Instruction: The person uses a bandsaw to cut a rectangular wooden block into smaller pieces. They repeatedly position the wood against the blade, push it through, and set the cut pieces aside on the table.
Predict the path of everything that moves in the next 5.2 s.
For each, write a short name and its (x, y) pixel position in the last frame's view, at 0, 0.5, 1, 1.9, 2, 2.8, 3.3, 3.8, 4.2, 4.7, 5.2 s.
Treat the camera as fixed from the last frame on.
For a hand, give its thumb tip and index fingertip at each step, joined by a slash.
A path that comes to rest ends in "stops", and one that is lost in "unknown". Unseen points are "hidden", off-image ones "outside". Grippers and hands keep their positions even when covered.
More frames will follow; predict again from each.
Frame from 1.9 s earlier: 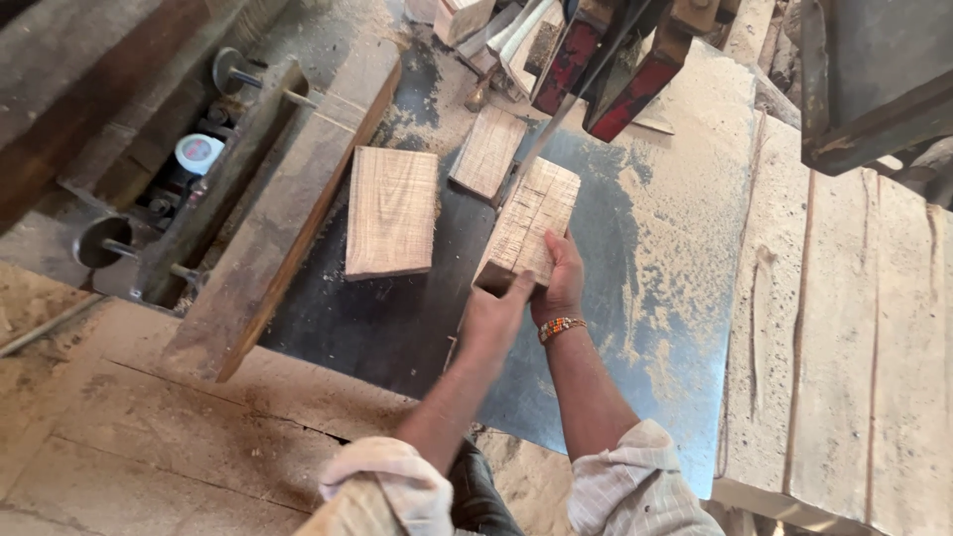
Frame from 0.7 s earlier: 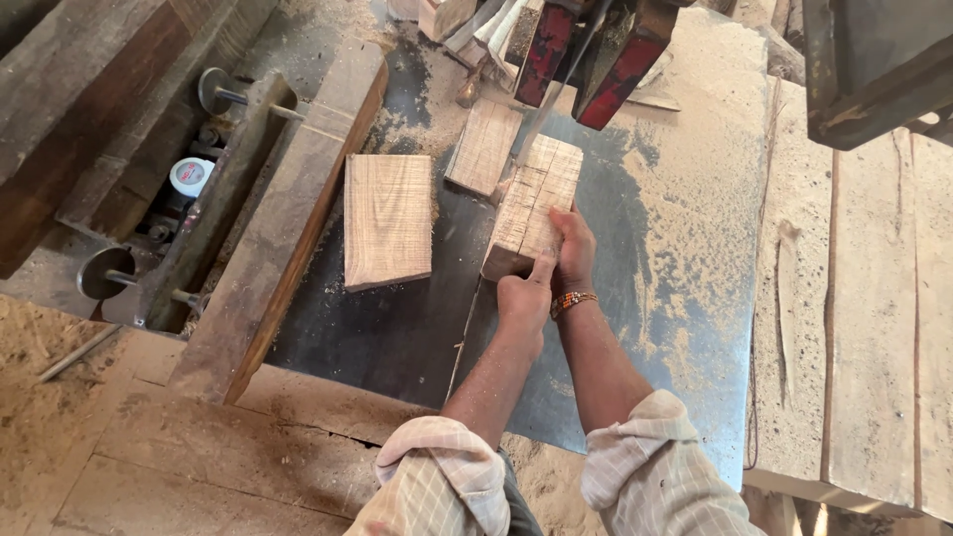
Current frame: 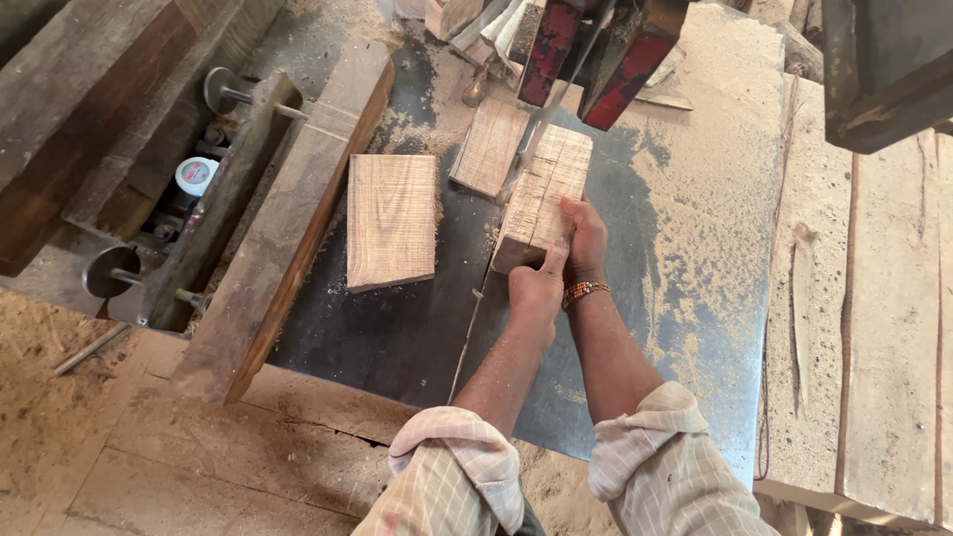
thick wooden block with pencil lines: (542, 199) (541, 204) (544, 192) (543, 180) (544, 177) (540, 173) (540, 171) (543, 174) (548, 169) (548, 165) (549, 158)
left hand: (562, 242)/(562, 261) (557, 256)/(557, 270) (563, 236)/(560, 254) (568, 221)/(559, 248) (568, 222)/(558, 247) (568, 211)/(559, 245) (548, 215)/(554, 240) (366, 327)/(348, 309) stops
right hand: (569, 198)/(564, 173) (567, 205)/(564, 182) (571, 193)/(564, 169) (574, 177)/(561, 157) (574, 176)/(562, 156) (579, 169)/(577, 153) (552, 214)/(569, 171) (533, 227)/(570, 167) (535, 222)/(573, 162) (535, 216)/(573, 156) (537, 211)/(579, 151)

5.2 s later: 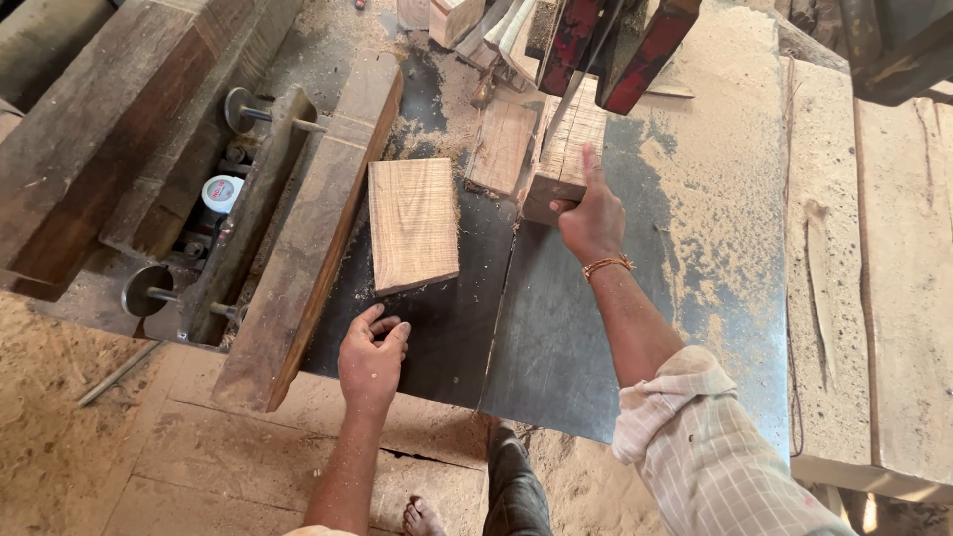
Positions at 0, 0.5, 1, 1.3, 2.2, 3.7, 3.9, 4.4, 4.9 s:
thick wooden block with pencil lines: (564, 150) (564, 149) (562, 147) (563, 145) (564, 143) (565, 141) (565, 138) (589, 126) (626, 202)
right hand: (556, 203)/(594, 141) (555, 198)/(594, 138) (556, 196)/(594, 134) (556, 195)/(594, 133) (554, 194)/(596, 129) (552, 187)/(598, 127) (553, 181)/(599, 119) (602, 174)/(628, 106) (632, 246)/(687, 202)

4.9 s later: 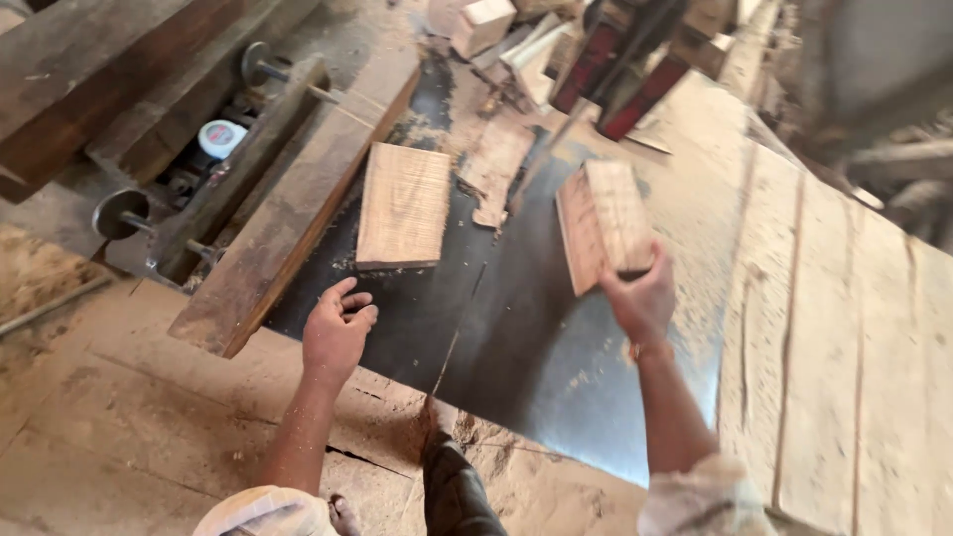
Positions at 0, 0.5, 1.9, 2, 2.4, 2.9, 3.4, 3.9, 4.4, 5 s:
thick wooden block with pencil lines: (603, 223) (592, 337) (586, 333) (586, 340) (582, 344) (511, 325) (498, 329) (499, 334) (544, 330) (528, 248)
left hand: (373, 308)/(351, 279) (391, 331)/(370, 297) (394, 358)/(376, 331) (417, 372)/(395, 348) (561, 436)/(533, 379) (472, 399)/(449, 384) (430, 420)/(428, 415) (443, 425)/(431, 417) (548, 437)/(508, 375) (531, 318)/(487, 280)
right hand: (602, 263)/(655, 234) (549, 416)/(573, 363) (598, 341)/(618, 305) (610, 355)/(611, 321) (599, 359)/(591, 338) (478, 365)/(518, 300) (468, 378)/(493, 309) (487, 367)/(511, 295) (574, 343)/(555, 331) (557, 260)/(538, 249)

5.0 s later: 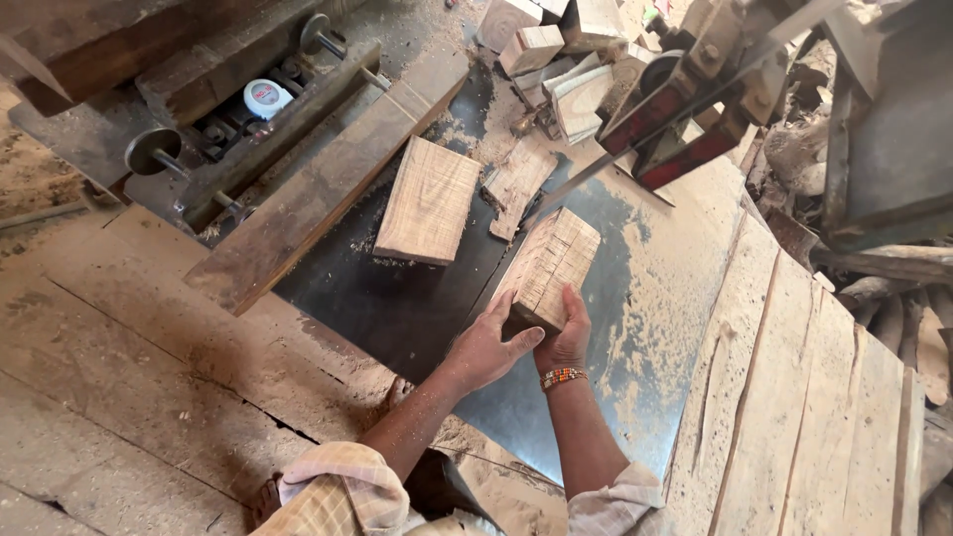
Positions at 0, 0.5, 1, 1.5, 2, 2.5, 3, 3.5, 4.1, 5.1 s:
thick wooden block with pencil lines: (546, 268) (544, 262) (544, 261) (542, 262) (543, 259) (546, 253) (551, 250) (553, 251) (552, 244) (544, 243)
left hand: (542, 334)/(502, 289) (532, 293)/(502, 272) (532, 289)/(503, 269) (529, 293)/(501, 272) (530, 289)/(502, 270) (531, 285)/(504, 264) (533, 279)/(506, 259) (535, 280)/(508, 260) (536, 272)/(507, 251) (557, 286)/(534, 303)
right hand: (570, 284)/(552, 270) (563, 281)/(549, 265) (564, 277)/(548, 263) (563, 280)/(547, 266) (564, 276)/(546, 263) (565, 271)/(550, 257) (567, 266)/(552, 254) (566, 271)/(560, 253) (567, 262)/(556, 248) (570, 250)/(553, 242)

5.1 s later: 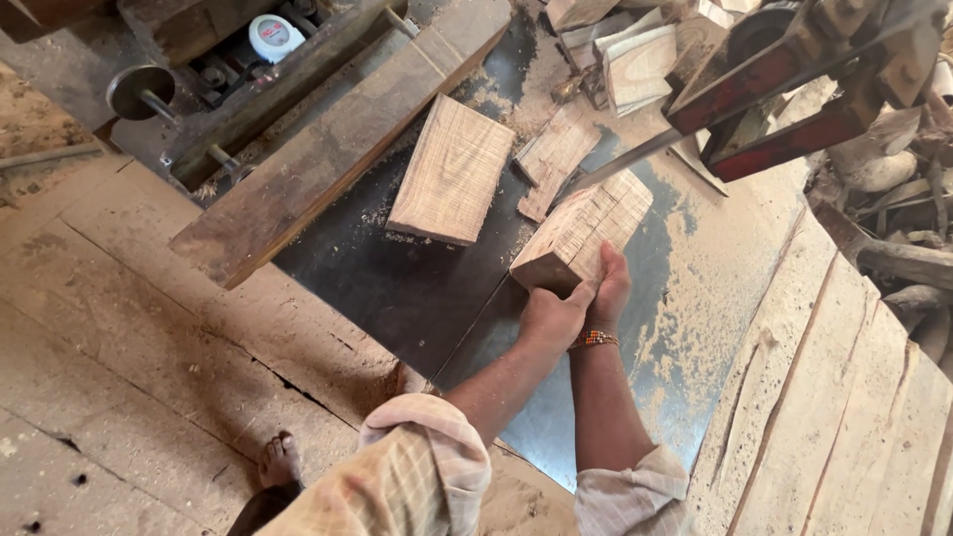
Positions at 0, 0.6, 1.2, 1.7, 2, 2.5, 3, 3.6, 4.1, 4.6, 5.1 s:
thick wooden block with pencil lines: (581, 231) (590, 217) (594, 212) (568, 256) (567, 255) (568, 252) (576, 242) (593, 211) (602, 202) (607, 188) (615, 179)
left hand: (591, 283)/(562, 298) (603, 271)/(554, 276) (609, 266)/(586, 281) (581, 318)/(560, 333) (579, 321)/(555, 329) (581, 314)/(556, 321) (588, 300)/(552, 306) (609, 264)/(564, 276) (617, 254)/(589, 268) (625, 240)/(596, 258) (635, 224)/(588, 244)
right hand: (610, 242)/(591, 230) (619, 232)/(600, 220) (622, 227)/(600, 217) (596, 278)/(578, 261) (595, 280)/(576, 263) (598, 274)/(579, 260) (604, 260)/(584, 244) (625, 225)/(604, 211) (635, 213)/(614, 199) (639, 203)/(615, 189) (650, 186)/(637, 181)

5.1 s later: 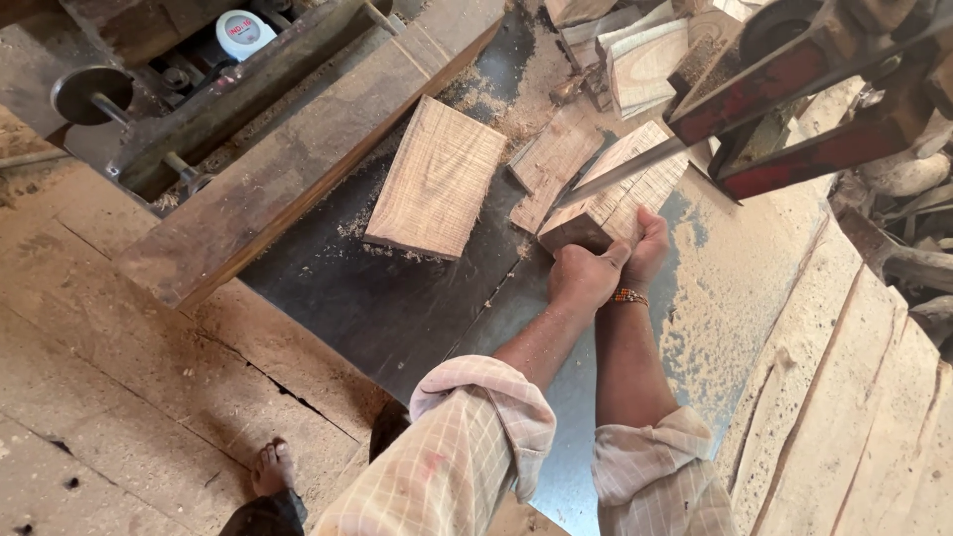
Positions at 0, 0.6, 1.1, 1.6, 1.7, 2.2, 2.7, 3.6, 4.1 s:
thick wooden block with pencil lines: (614, 191) (618, 190) (622, 183) (629, 171) (627, 170) (672, 327) (590, 403) (595, 406) (598, 402)
left hand: (635, 242)/(584, 260) (534, 327)/(521, 316) (523, 348)/(515, 326) (502, 350)/(499, 328) (501, 349)/(500, 327) (487, 360)/(484, 338) (482, 382)/(482, 355) (470, 397)/(468, 369) (454, 402)/(455, 375)
right hand: (653, 199)/(638, 193) (657, 195)/(644, 177) (661, 191)/(665, 164) (659, 114)/(690, 109) (636, 108)/(660, 107) (655, 302)/(696, 266) (558, 393)/(610, 341) (562, 404)/(630, 349) (558, 431)/(630, 359)

